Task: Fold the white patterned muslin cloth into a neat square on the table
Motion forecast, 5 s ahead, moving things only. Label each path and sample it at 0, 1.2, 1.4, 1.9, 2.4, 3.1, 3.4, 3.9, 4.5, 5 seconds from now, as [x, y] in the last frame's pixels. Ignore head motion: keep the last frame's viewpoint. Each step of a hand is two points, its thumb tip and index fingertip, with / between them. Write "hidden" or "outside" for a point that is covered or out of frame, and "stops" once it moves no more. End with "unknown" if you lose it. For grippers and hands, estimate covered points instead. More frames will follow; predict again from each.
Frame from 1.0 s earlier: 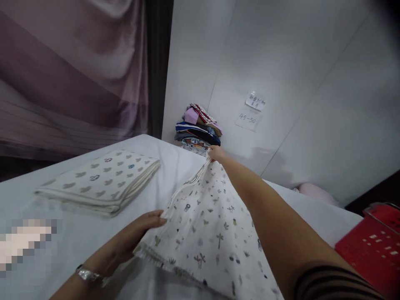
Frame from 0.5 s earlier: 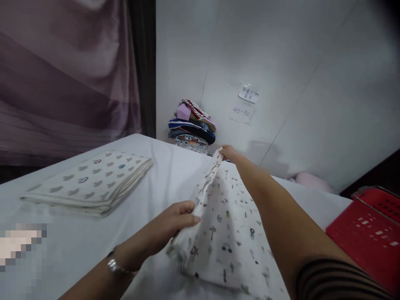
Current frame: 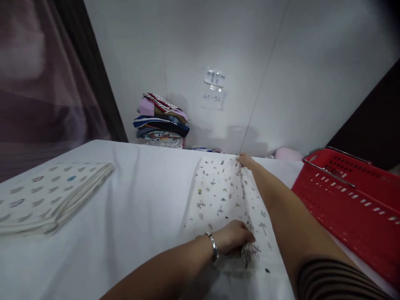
white muslin cloth with small multicolored prints: [226, 208] [229, 203] [230, 201] [233, 208] [233, 213] [180, 220] [181, 218] [190, 208] [191, 207] [193, 200]
left hand: [253, 241]/[249, 238] [280, 241]/[277, 242] [262, 234]/[263, 230] [201, 206]/[194, 200] [208, 207]/[204, 203] [150, 196]/[146, 200] [149, 200]/[144, 204] [163, 173]/[163, 170] [154, 175]/[148, 179] [160, 168]/[155, 167]
right hand: [236, 160]/[235, 157] [241, 164]/[244, 158] [244, 171]/[248, 162] [258, 202]/[259, 190] unknown

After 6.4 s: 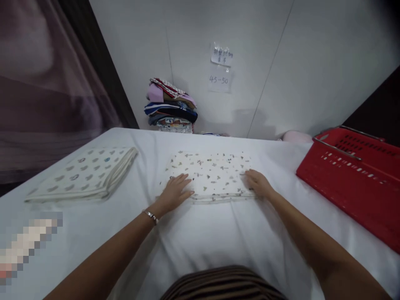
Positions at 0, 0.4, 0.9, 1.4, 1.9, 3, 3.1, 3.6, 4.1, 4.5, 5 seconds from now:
left hand: [192, 191]/[192, 181] [201, 198]/[203, 192] [201, 197]/[209, 192] [200, 197]/[207, 193] [201, 202]/[208, 195] [202, 202]/[206, 195] [202, 202]/[207, 196] [201, 204]/[208, 200] [183, 207]/[188, 203] [161, 207]/[161, 210] [167, 212]/[167, 217]
right hand: [246, 178]/[242, 174] [239, 196]/[235, 195] [234, 195]/[228, 192] [237, 196]/[230, 192] [237, 198]/[229, 195] [259, 188]/[264, 192] [260, 188]/[264, 191] [266, 188]/[270, 187] [269, 193]/[272, 189] [200, 200]/[198, 200] [173, 207]/[169, 204]

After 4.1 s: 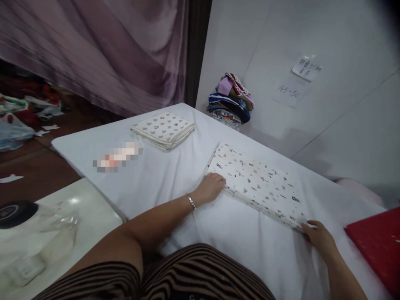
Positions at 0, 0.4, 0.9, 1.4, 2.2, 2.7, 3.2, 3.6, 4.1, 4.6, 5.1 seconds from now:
left hand: [220, 186]/[224, 185] [204, 176]/[202, 179] [207, 183]/[204, 186] [210, 181]/[208, 180] [211, 178]/[209, 178] [209, 178]/[209, 178] [209, 176]/[209, 177] [208, 176]/[209, 177] [206, 178]/[210, 176] [206, 175]/[207, 170] [206, 174]/[202, 177]
right hand: [302, 223]/[306, 222] [238, 188]/[235, 188] [212, 182]/[209, 177] [215, 184]/[212, 177] [213, 176]/[210, 177] [212, 180]/[211, 182] [214, 175]/[213, 177] [211, 180]/[211, 181] [210, 178]/[211, 180] [209, 179]/[211, 179] [216, 169]/[218, 172]

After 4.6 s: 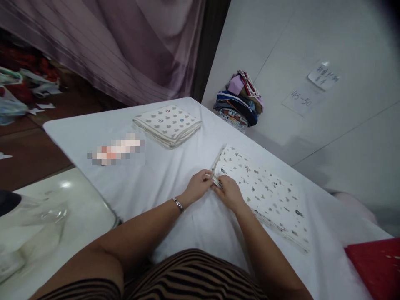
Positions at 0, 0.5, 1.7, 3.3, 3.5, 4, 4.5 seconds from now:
white muslin cloth with small multicolored prints: [261, 192] [265, 194] [260, 192] [236, 189] [236, 188] [234, 188] [238, 187]
left hand: [212, 180]/[214, 175] [212, 178]/[207, 181] [211, 185]/[208, 180] [207, 187]/[208, 179] [205, 186]/[206, 177] [203, 183]/[204, 174] [202, 182]/[207, 172]
right hand: [215, 185]/[217, 184] [224, 176]/[225, 178] [214, 194]/[207, 191] [218, 150]/[220, 147] [219, 149]/[221, 145] [219, 146]/[220, 144] [221, 141]/[222, 141]

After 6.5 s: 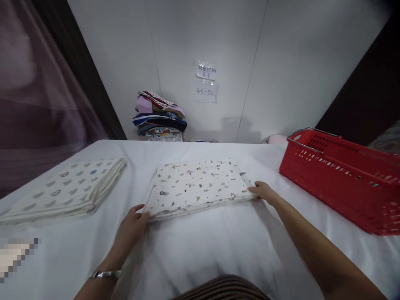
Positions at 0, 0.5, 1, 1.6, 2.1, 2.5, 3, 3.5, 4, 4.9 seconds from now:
white muslin cloth with small multicolored prints: [200, 185] [203, 194] [202, 197] [200, 194] [201, 185] [202, 184] [202, 184] [202, 184] [202, 184] [208, 187]
left hand: [148, 212]/[144, 207] [143, 219]/[141, 220] [170, 171]/[171, 166] [170, 167]/[166, 168] [174, 162]/[173, 159] [196, 173]/[197, 167] [195, 170]/[195, 164] [169, 187]/[170, 178] [141, 201]/[144, 198] [150, 215]/[150, 219]
right hand: [249, 190]/[252, 192] [252, 204]/[255, 201] [232, 169]/[230, 165] [234, 166]/[234, 164] [232, 162]/[233, 158] [203, 173]/[202, 166] [204, 170]/[203, 163] [226, 187]/[223, 179] [199, 205]/[197, 204] [159, 209]/[157, 214]

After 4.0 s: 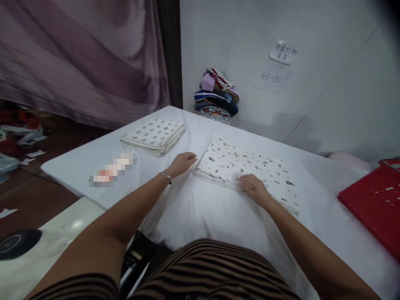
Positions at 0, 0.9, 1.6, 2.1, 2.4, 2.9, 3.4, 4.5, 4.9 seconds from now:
left hand: [196, 160]/[197, 159] [199, 173]/[197, 176] [200, 173]/[198, 174] [200, 172]/[198, 174] [198, 171]/[198, 174] [199, 170]/[199, 172] stops
right hand: [241, 183]/[237, 182] [206, 171]/[203, 174] [208, 170]/[206, 172] [207, 173]/[206, 175] [202, 172]/[202, 170] [205, 169]/[202, 169] [203, 171]/[202, 170] [204, 169]/[203, 171] [205, 167]/[205, 171]

